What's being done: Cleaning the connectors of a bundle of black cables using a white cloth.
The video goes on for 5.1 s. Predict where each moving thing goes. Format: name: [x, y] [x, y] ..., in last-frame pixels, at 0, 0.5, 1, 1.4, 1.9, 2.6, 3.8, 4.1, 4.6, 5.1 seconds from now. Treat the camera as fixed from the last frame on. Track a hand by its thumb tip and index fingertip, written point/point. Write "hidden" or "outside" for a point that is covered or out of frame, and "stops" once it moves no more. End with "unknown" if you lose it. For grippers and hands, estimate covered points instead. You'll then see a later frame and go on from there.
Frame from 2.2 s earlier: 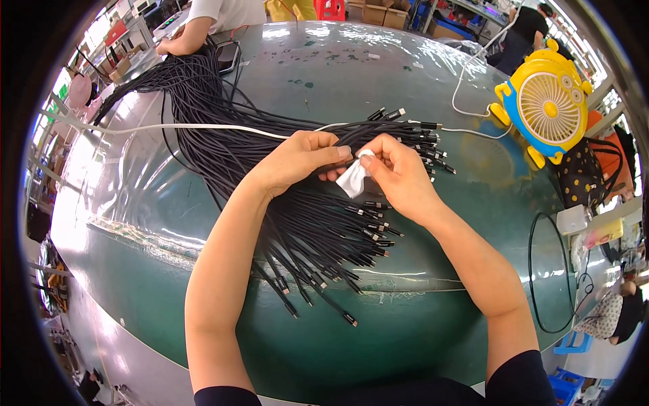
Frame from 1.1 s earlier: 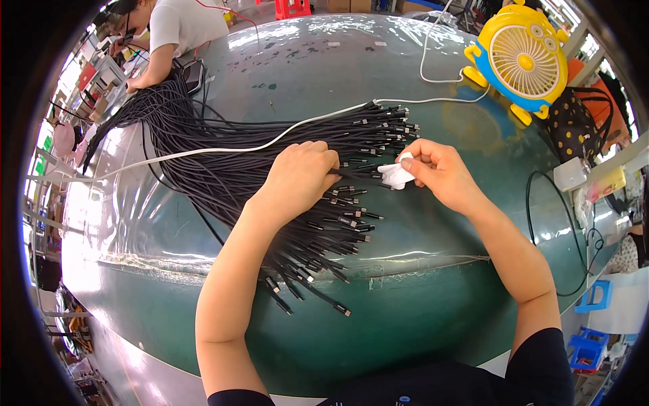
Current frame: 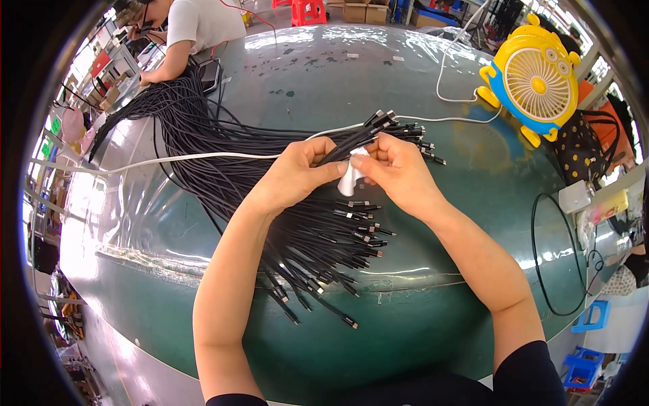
white cloth: [351, 175] [371, 168] [368, 223] [392, 172] [372, 168] [367, 172] [377, 179] [382, 182] [377, 194] [380, 180]
small bunch of black cables: [351, 142] [344, 129] [338, 123] [331, 123] [340, 129] [343, 138] [359, 144] [358, 143] stops
left hand: [346, 166]/[339, 167] [341, 150]/[344, 159] [340, 143]/[344, 155] [338, 140]/[344, 158] [344, 150]/[347, 167] [345, 154]/[346, 178] [360, 166]/[344, 177] [359, 165]/[343, 176] [357, 154]/[349, 162] [351, 152]/[356, 169]
right hand: [356, 155]/[357, 156] [379, 157]/[373, 156] [366, 200]/[362, 198] [388, 153]/[384, 148] [370, 143]/[364, 140] [367, 162]/[359, 160] [372, 164]/[370, 160] [376, 171]/[372, 167] [367, 175]/[369, 179] [381, 151]/[378, 153]

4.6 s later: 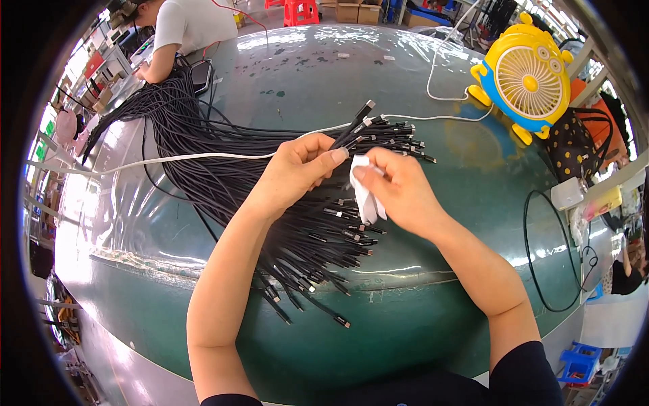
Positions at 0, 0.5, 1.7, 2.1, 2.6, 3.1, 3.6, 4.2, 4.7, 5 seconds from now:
white cloth: [366, 193] [369, 179] [364, 229] [365, 176] [375, 182] [371, 204] [386, 175] [379, 197] [389, 242] [378, 193]
small bunch of black cables: [348, 136] [345, 138] [338, 128] [346, 142] [354, 152] [351, 143] [356, 157] [351, 169] [351, 164] [356, 176]
left hand: [345, 154]/[338, 162] [339, 152]/[344, 168] [336, 144]/[347, 144] [350, 152]/[346, 173] [358, 169]/[342, 174] [347, 151]/[352, 164] [356, 159]/[359, 173] [365, 184]/[354, 181] [359, 168]/[362, 184] [361, 183]/[354, 200]
right hand: [356, 174]/[358, 178] [369, 150]/[366, 153] [368, 212]/[362, 210] [368, 151]/[369, 152] [380, 163]/[374, 159] [370, 190]/[372, 195] [383, 155]/[382, 159] [378, 168]/[375, 172] [377, 220]/[370, 214] [370, 169]/[372, 168]

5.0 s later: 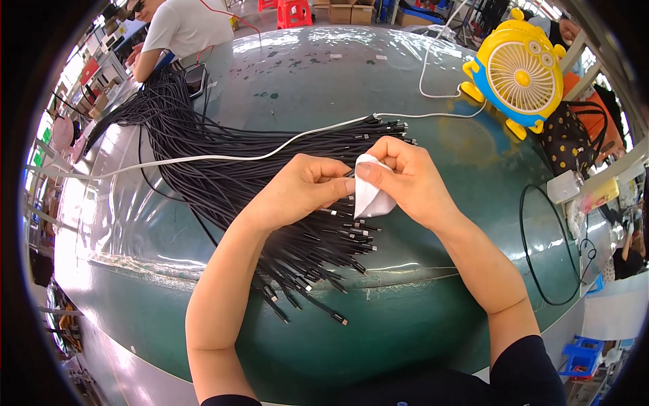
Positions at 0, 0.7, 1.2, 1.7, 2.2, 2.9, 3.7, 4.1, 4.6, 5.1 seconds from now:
white cloth: [370, 191] [368, 189] [404, 203] [396, 219] [399, 213] [390, 208] [334, 178] [320, 165] stops
small bunch of black cables: hidden hidden hidden [346, 165] [358, 166] [297, 115] [283, 138] [277, 125] [289, 131] [297, 127]
left hand: [353, 181]/[347, 199] [356, 186]/[350, 187] [340, 184]/[331, 183] [322, 187]/[324, 168] [327, 173]/[332, 161] [308, 128]/[309, 125] [305, 156]/[306, 158] [301, 147]/[304, 154] [309, 155]/[311, 162] [309, 150]/[314, 154]
right hand: [361, 167]/[364, 166] [368, 170]/[369, 175] [405, 185]/[397, 178] [390, 196]/[380, 178] [393, 191]/[382, 169] [384, 186]/[372, 171] [318, 151]/[322, 149] [326, 144]/[320, 139] [324, 147]/[321, 146] [319, 145]/[325, 151]

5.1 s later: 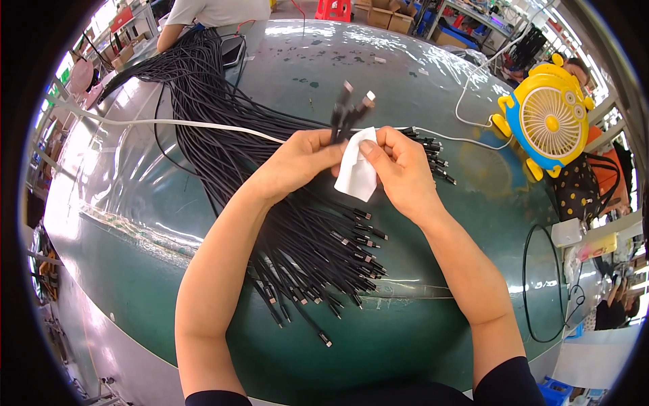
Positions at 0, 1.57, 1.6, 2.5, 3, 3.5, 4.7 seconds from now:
white cloth: [357, 167] [388, 184] [390, 186] [379, 194] [379, 180] [382, 191] [393, 192]
small bunch of black cables: [343, 123] [360, 140] [361, 141] [362, 141] [365, 148] [369, 157] [364, 155]
left hand: [350, 149]/[351, 154] [374, 164]/[364, 171] [374, 165]/[367, 167] [365, 159]/[364, 165] [367, 163]/[360, 179] [373, 176]/[367, 174] [373, 176]/[367, 177]
right hand: [361, 147]/[364, 154] [402, 163]/[395, 157] [406, 164]/[398, 157] [388, 172]/[387, 152] [387, 160]/[382, 156] [386, 166]/[384, 163] [397, 183]/[389, 168]

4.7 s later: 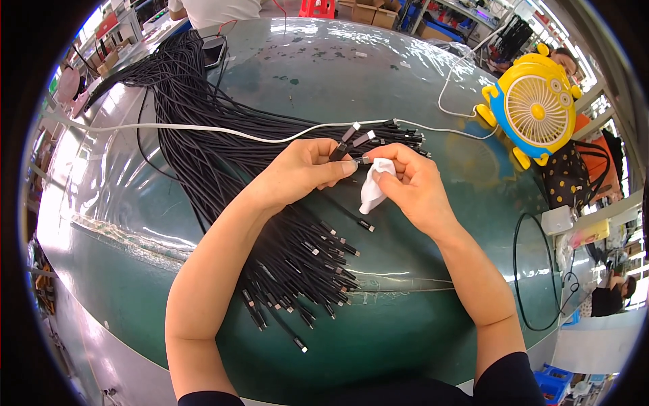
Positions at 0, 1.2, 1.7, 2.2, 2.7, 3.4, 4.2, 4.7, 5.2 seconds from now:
white cloth: [375, 185] [366, 187] [387, 169] [372, 163] [367, 177] [363, 215] [374, 177] [381, 174] [376, 180]
small bunch of black cables: [344, 148] [347, 152] [343, 147] [345, 148] [348, 153] [333, 127] [350, 151] [339, 148] [342, 153]
left hand: [354, 169]/[348, 170] [353, 171]/[347, 172] [356, 163]/[346, 169] [355, 166]/[345, 172] [355, 172]/[346, 178] [344, 136]/[350, 148] [360, 165]/[363, 164] [360, 164]/[352, 172] [362, 175]/[354, 176]
right hand: [378, 175]/[370, 161] [372, 161]/[368, 159] [392, 143]/[383, 141] [384, 158]/[374, 154] [376, 164]/[374, 163] [375, 204]/[371, 200] [379, 158]/[376, 160] [388, 170]/[383, 161] [376, 172]/[371, 163]

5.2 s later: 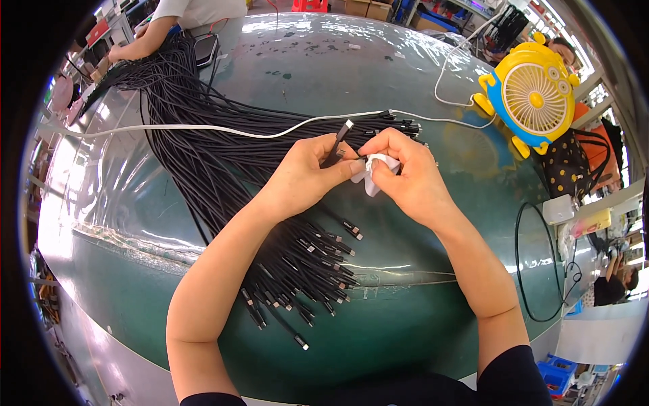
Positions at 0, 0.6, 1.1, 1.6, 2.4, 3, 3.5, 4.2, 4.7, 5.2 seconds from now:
small bunch of black cables: [338, 145] [338, 145] [336, 142] [341, 147] [340, 144] [344, 146] [347, 148] [343, 146] [349, 154] [358, 157]
left hand: [359, 167]/[350, 168] [359, 166]/[353, 166] [357, 161]/[351, 164] [358, 167]/[352, 168] [344, 160]/[334, 171] [348, 163]/[341, 172] [351, 168]/[344, 170] [350, 161]/[342, 170] [351, 159]/[349, 173] [352, 152]/[355, 176]
right hand: [373, 164]/[368, 154] [372, 161]/[367, 154] [384, 163]/[373, 147] [373, 162]/[367, 161] [356, 152]/[361, 151] [371, 164]/[368, 163] [366, 165]/[362, 159] [368, 165]/[363, 157] [365, 166]/[362, 163] [372, 153]/[370, 155]

